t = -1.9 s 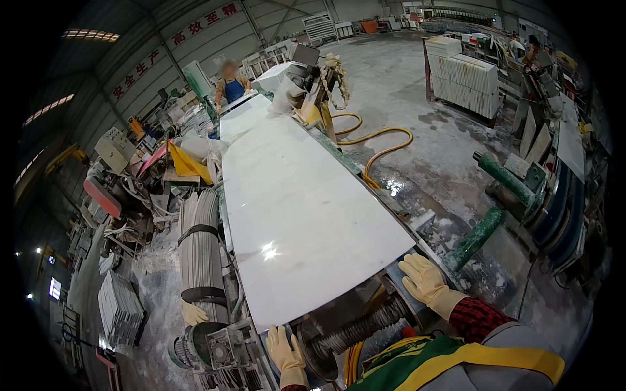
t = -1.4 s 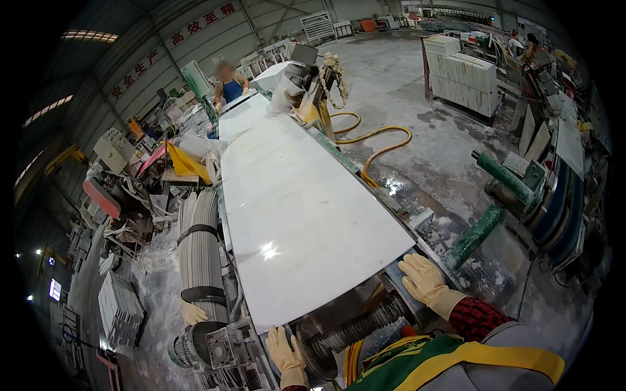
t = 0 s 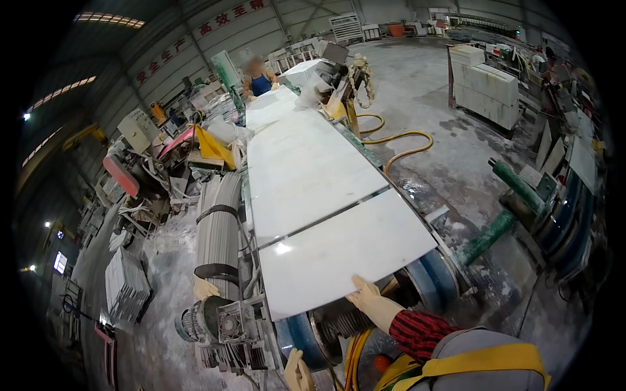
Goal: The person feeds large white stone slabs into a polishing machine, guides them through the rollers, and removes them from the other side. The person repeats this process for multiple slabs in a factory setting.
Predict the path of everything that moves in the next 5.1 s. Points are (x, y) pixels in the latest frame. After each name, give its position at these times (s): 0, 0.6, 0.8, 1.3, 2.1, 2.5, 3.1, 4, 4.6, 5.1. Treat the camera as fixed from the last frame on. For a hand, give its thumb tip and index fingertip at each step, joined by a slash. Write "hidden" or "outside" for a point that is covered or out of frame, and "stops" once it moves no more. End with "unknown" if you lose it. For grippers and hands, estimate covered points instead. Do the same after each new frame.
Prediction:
white rectangular stone slab: (344, 252) (380, 301) (378, 299) (432, 296) (569, 238) (573, 235) (582, 213) (582, 200) (580, 197) (581, 194)
left hand: (302, 359)/(299, 350) (339, 287)/(325, 277) (342, 294)/(326, 287) (356, 331)/(334, 333) (527, 236)/(522, 246) (535, 230)/(531, 240) (549, 218)/(545, 227) (543, 226)/(541, 239) (547, 218)/(546, 229) (551, 215)/(549, 225)
right hand: (353, 276)/(353, 276) (404, 338)/(394, 340) (397, 337)/(390, 338) (413, 345)/(404, 341) (571, 259)/(571, 250) (574, 273)/(577, 254) (568, 276)/(564, 273) (570, 261)/(561, 263) (569, 260)/(559, 260) (571, 259)/(562, 257)

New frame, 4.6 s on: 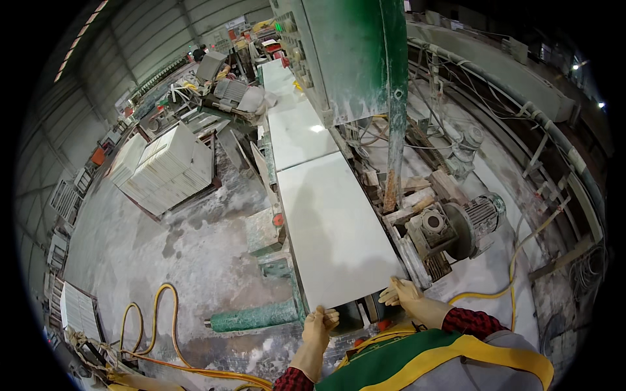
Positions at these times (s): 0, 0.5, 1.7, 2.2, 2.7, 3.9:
left hand: (318, 305)/(331, 310) (317, 298)/(329, 304) (317, 390)/(327, 390) outside outside unknown
right hand: (393, 281)/(381, 295) (395, 273)/(382, 288) (358, 297)/(355, 318) (343, 387)/outside outside outside

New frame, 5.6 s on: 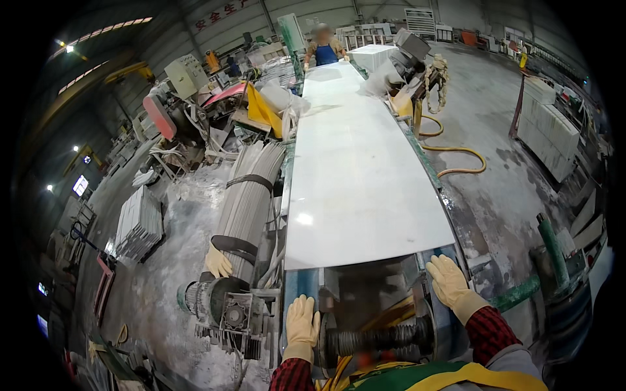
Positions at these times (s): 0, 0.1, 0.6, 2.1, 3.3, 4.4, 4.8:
left hand: (317, 313)/(310, 300) (317, 314)/(311, 301) (316, 317)/(309, 302) (315, 322)/(308, 307) (315, 326)/(308, 312) (316, 329)/(309, 317) (316, 331)/(308, 318)
right hand: (433, 281)/(431, 264) (433, 279)/(430, 262) (433, 280)/(431, 263) (436, 283)/(433, 269) (437, 286)/(435, 273) (439, 289)/(436, 277) (439, 290)/(437, 279)

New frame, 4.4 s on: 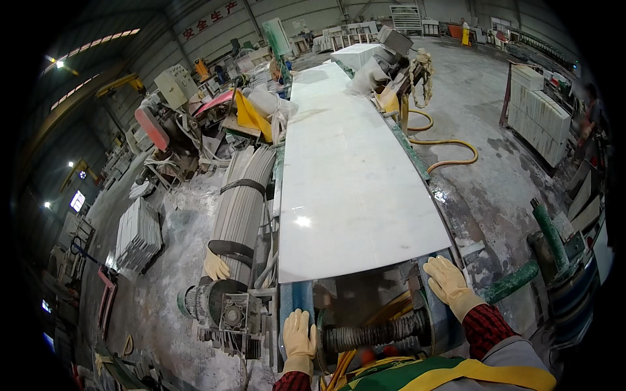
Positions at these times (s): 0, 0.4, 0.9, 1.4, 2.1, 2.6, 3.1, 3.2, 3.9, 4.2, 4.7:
right hand: (432, 280)/(429, 268) (433, 281)/(430, 269) (433, 283)/(430, 271) (433, 285)/(431, 273) (434, 288)/(430, 274) (434, 289)/(430, 275) (435, 291)/(432, 279) (435, 292)/(431, 279) (435, 295)/(432, 281) (435, 296)/(431, 282) (437, 296)/(435, 285)

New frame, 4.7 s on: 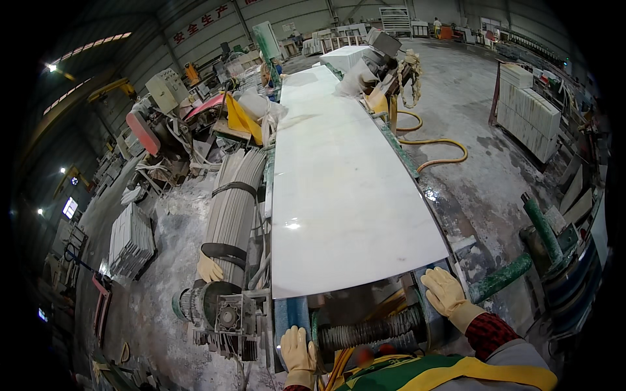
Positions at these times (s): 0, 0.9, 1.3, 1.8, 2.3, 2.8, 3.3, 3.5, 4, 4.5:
white rectangular stone slab: (355, 248) (355, 248) (355, 248) (355, 248) (355, 248) (355, 248) (358, 252) (360, 252) (380, 330) (398, 329)
left hand: (312, 343)/(302, 330) (313, 347)/(303, 333) (315, 346)/(304, 333) (311, 349)/(299, 335) (307, 348)/(295, 336) (309, 345)/(298, 333) (302, 359)/(303, 353) (294, 372)/(297, 365) (336, 320)/(333, 299) (334, 327)/(322, 319)
right hand: (431, 291)/(428, 280) (432, 294)/(429, 284) (432, 297)/(429, 287) (429, 301)/(426, 289) (425, 302)/(423, 289) (421, 303)/(422, 290) (364, 285)/(360, 287) (368, 276)/(367, 276) (393, 360)/(384, 364) (380, 372)/(369, 369)

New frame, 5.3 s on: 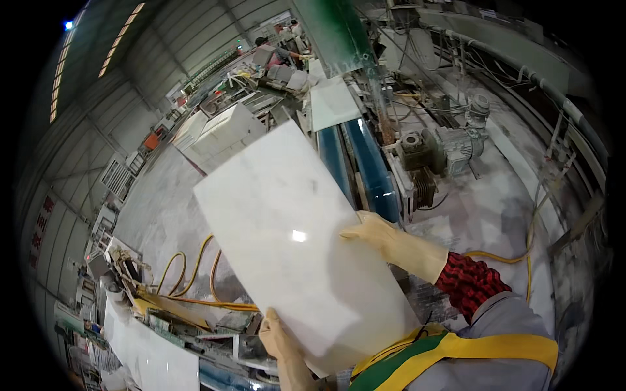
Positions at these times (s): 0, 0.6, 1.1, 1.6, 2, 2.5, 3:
white rectangular stone slab: (301, 244) (358, 211) (350, 177) (351, 162) (351, 162) (347, 156) (347, 156)
left hand: (265, 310)/(274, 314) (325, 234)/(330, 238) (327, 228)/(335, 238) (332, 229)/(342, 238) (338, 231)/(348, 238) (337, 216)/(341, 227) (332, 210)/(338, 219)
right hand: (335, 238)/(337, 234) (394, 210)/(394, 203) (401, 226)/(399, 223) (397, 217)/(401, 223) (394, 212)/(387, 228) (392, 202)/(385, 220) (388, 198)/(382, 217)

